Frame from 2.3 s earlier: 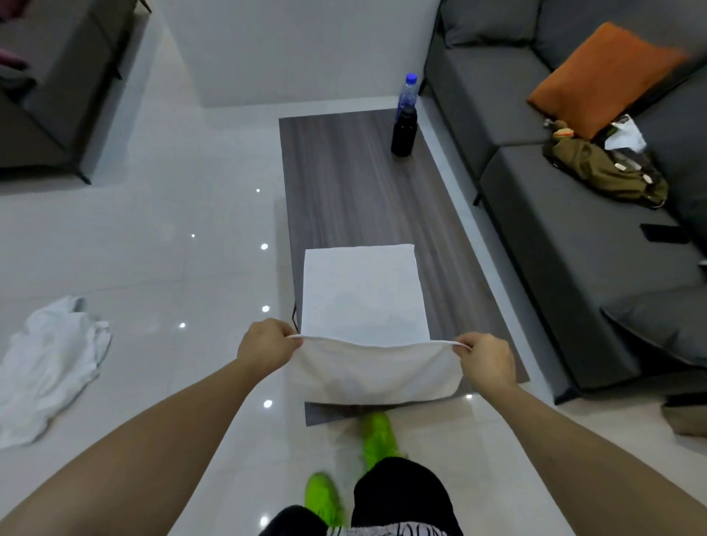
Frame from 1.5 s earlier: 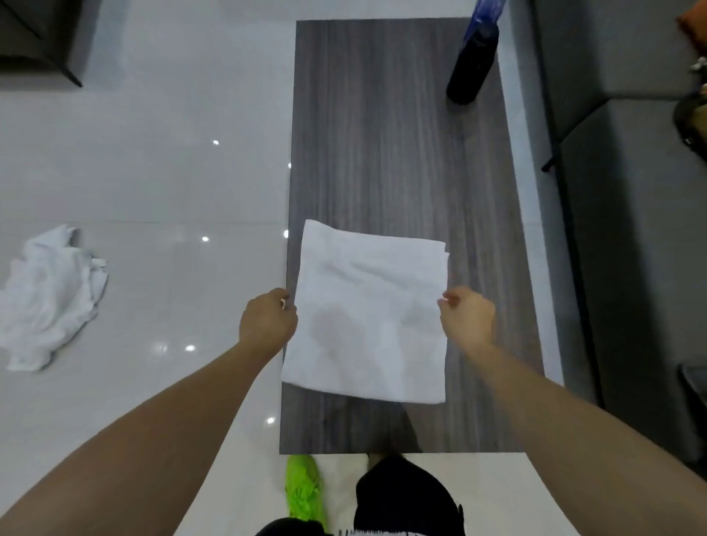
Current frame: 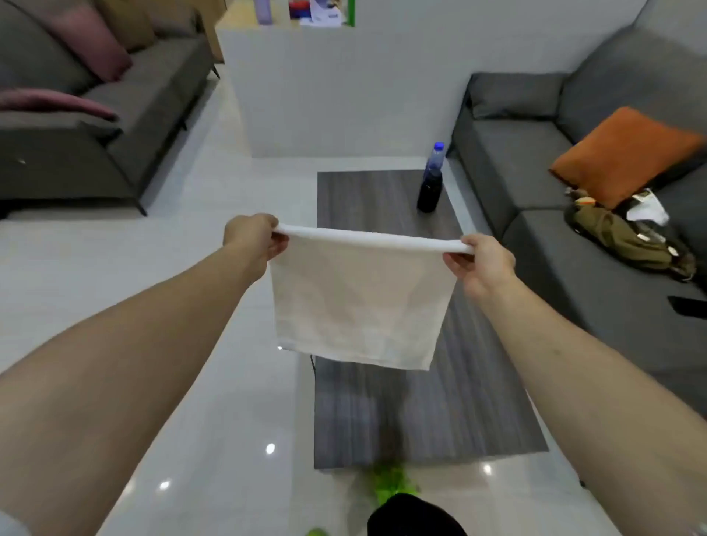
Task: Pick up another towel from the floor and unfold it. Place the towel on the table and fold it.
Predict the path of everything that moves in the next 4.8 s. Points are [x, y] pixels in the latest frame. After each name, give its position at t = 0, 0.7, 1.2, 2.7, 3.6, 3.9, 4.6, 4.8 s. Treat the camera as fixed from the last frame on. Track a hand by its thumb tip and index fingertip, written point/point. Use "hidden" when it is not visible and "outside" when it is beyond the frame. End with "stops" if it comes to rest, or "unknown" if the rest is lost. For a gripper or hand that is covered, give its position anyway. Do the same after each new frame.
white towel: [362, 296] [61, 126] hidden hidden hidden hidden hidden hidden
left hand: [274, 224]/[273, 224] outside unknown
right hand: [459, 242]/[462, 243] [170, 49]/outside unknown

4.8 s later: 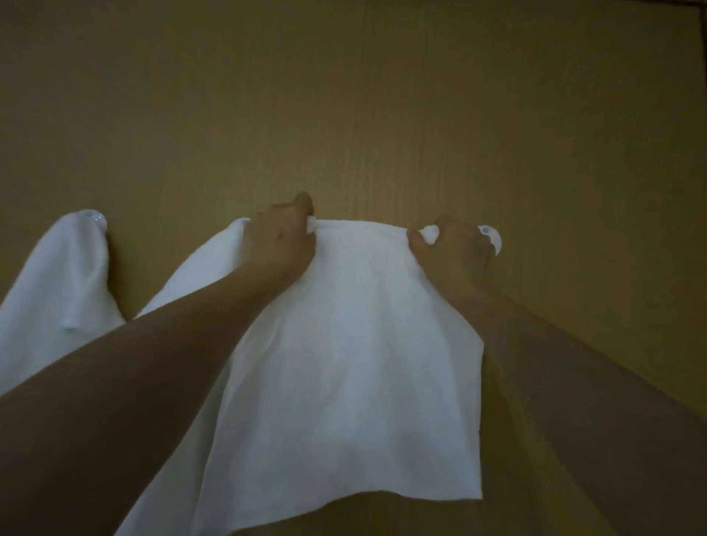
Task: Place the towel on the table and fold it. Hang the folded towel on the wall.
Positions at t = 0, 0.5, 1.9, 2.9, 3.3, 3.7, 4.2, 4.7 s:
white towel: [356, 362] [361, 396] [274, 394] hidden hidden hidden hidden hidden
left hand: [304, 223]/[303, 218] [353, 276]/[359, 293] outside/[494, 458] unknown
right hand: [415, 225]/[431, 237] [371, 288]/[361, 288] outside unknown

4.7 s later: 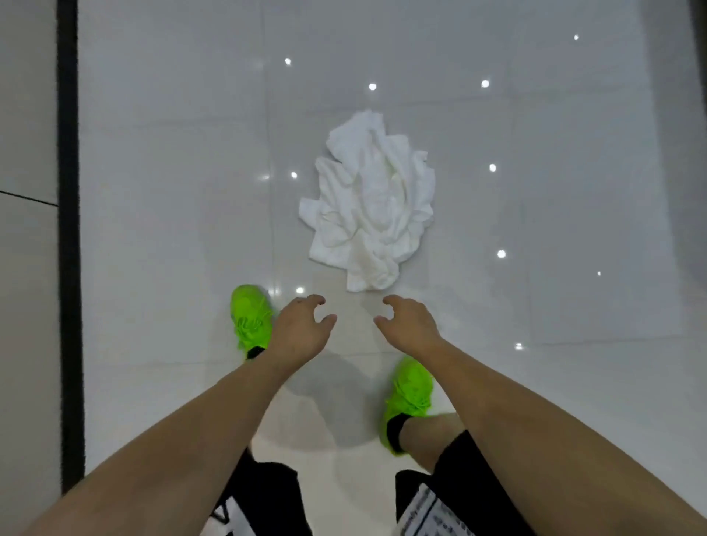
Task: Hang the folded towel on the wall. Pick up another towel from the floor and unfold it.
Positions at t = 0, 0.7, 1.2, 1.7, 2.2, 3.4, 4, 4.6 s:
white towel: [372, 265] [371, 264] [360, 245] [575, 284] hidden hidden hidden hidden
left hand: [333, 317]/[322, 303] [326, 294]/[320, 289] [347, 261]/[355, 257] [669, 127]/[657, 124] unknown
right hand: [375, 317]/[386, 299] [353, 292]/[354, 292] [353, 276]/[349, 273] outside/[680, 143] unknown

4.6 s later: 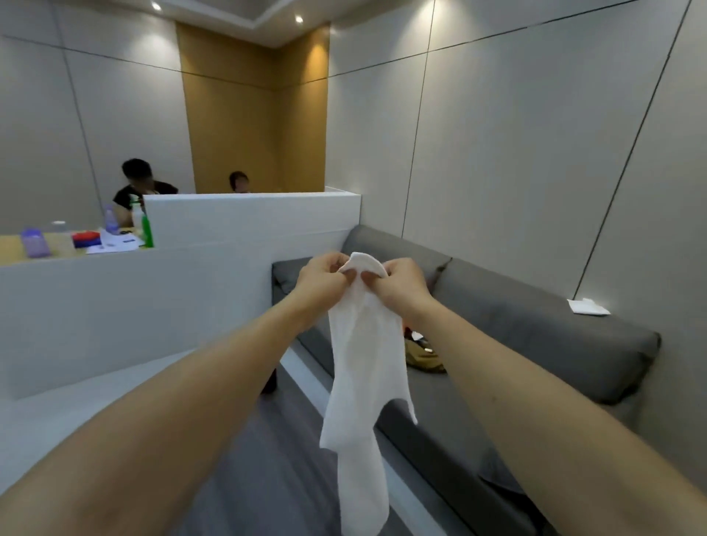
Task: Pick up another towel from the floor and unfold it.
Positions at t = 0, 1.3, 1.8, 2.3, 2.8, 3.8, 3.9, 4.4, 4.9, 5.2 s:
white towel: [365, 381] [302, 373] [249, 311] [264, 312] [326, 481] [304, 511] [303, 517] [302, 535] [343, 509] [367, 490]
left hand: [356, 271]/[360, 270] [205, 285]/[194, 289] [153, 234]/[151, 237] [179, 294]/[181, 296] outside [227, 515]/[220, 518] outside outside outside [252, 506]/[229, 525]
right hand: [366, 277]/[371, 297] [313, 290]/[319, 288] [286, 230]/[286, 236] [320, 282]/[311, 283] [397, 473]/[391, 480] [329, 427]/[328, 422] [330, 445]/[331, 443] outside [380, 460]/[381, 466] [378, 385]/[374, 386]

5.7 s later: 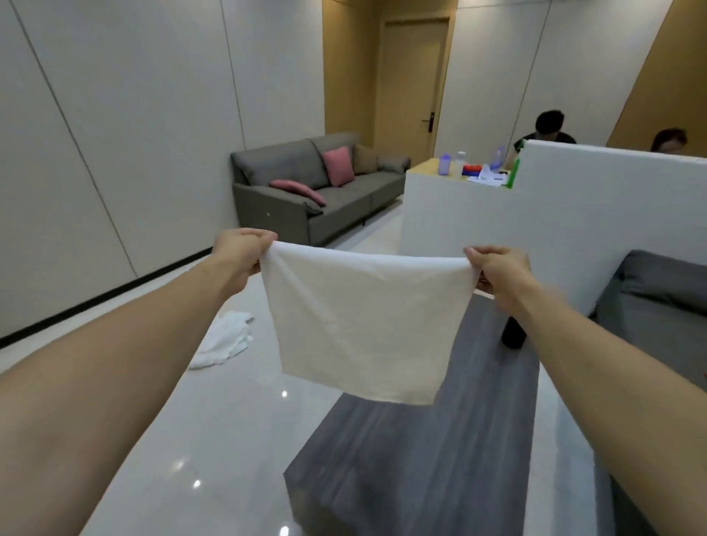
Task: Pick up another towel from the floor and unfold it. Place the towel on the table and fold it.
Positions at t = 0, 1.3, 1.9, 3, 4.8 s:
white towel: [365, 323] outside hidden hidden hidden
left hand: [275, 238]/[274, 235] outside unknown
right hand: [463, 252]/[466, 250] outside outside unknown

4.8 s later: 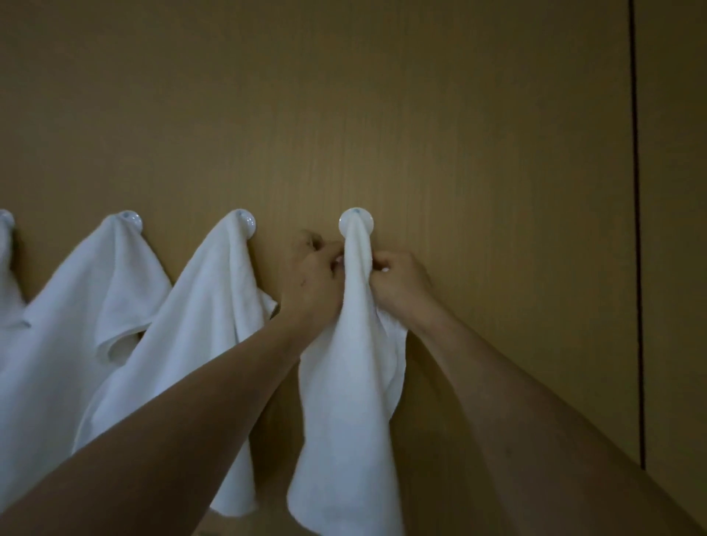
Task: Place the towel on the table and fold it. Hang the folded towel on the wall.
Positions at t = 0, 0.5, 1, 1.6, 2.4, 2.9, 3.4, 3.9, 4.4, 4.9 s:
white towel: [351, 381] [334, 413] [290, 412] [227, 391] hidden hidden hidden hidden hidden hidden
left hand: [341, 258]/[347, 269] [326, 306]/[337, 315] [306, 328]/[307, 293] unknown

